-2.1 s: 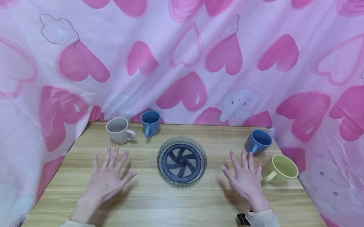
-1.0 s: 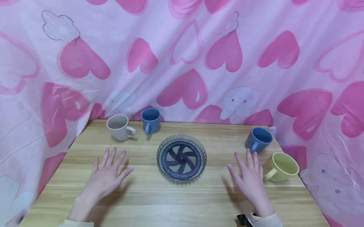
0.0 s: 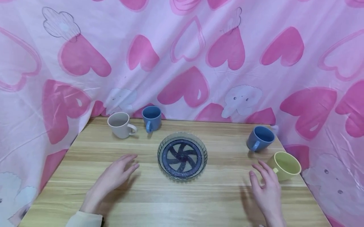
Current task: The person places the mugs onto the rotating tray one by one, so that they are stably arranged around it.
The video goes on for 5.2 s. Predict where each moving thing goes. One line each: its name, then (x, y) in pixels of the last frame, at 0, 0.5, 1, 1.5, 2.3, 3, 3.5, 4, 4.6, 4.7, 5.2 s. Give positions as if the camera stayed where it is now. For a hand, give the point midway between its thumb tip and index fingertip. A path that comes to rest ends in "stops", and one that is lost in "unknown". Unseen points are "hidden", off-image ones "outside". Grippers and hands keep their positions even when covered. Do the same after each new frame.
yellow mug: (284, 166) (284, 166) (284, 166) (284, 166) (284, 166) (283, 166) (282, 167) (282, 166) (278, 154) (276, 150) (260, 138)
left hand: (137, 160) (142, 160) (148, 158) (154, 155) (159, 151) stops
right hand: (254, 170) (267, 176) (279, 179) (276, 180) (271, 178) (268, 176) (269, 175) (273, 177) (282, 173) (280, 170) (266, 159)

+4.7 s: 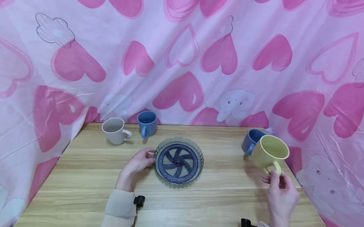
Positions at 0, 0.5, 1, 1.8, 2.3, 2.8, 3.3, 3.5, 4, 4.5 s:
yellow mug: (270, 152) (254, 140) (231, 130) (196, 132) (183, 137) (181, 137) stops
right hand: (275, 172) (261, 160) (240, 149) (208, 146) (199, 146) (196, 144) (193, 143) stops

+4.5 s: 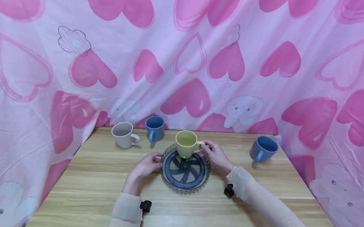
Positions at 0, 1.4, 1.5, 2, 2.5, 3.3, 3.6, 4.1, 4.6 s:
right hand: (201, 146) (201, 142) (203, 140) (222, 134) (249, 138) (272, 152) (269, 155) (263, 156) (258, 156)

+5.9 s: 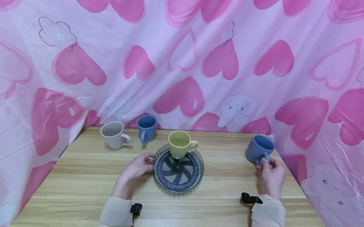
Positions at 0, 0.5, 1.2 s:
blue mug: (260, 149) (257, 144) (248, 141)
right hand: (266, 159) (265, 156) (260, 153)

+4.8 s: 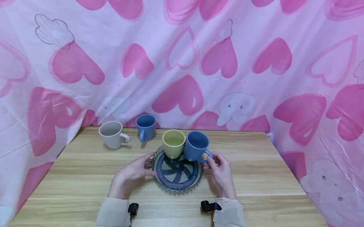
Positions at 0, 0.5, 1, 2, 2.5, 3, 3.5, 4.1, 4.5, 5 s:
right hand: (208, 158) (206, 159) (205, 159) (204, 159) (206, 160) (204, 165) stops

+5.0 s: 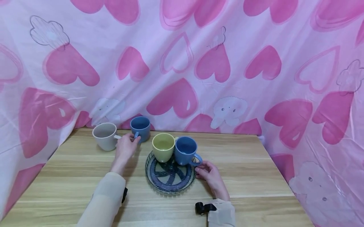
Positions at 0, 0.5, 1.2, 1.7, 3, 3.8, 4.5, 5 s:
blue mug: (140, 129) (140, 129) (141, 129) (140, 129) (136, 133) (130, 142) (146, 159) (164, 162)
left hand: (136, 137) (136, 138) (139, 138) (139, 138) (132, 144) (125, 158) (132, 171) (150, 174)

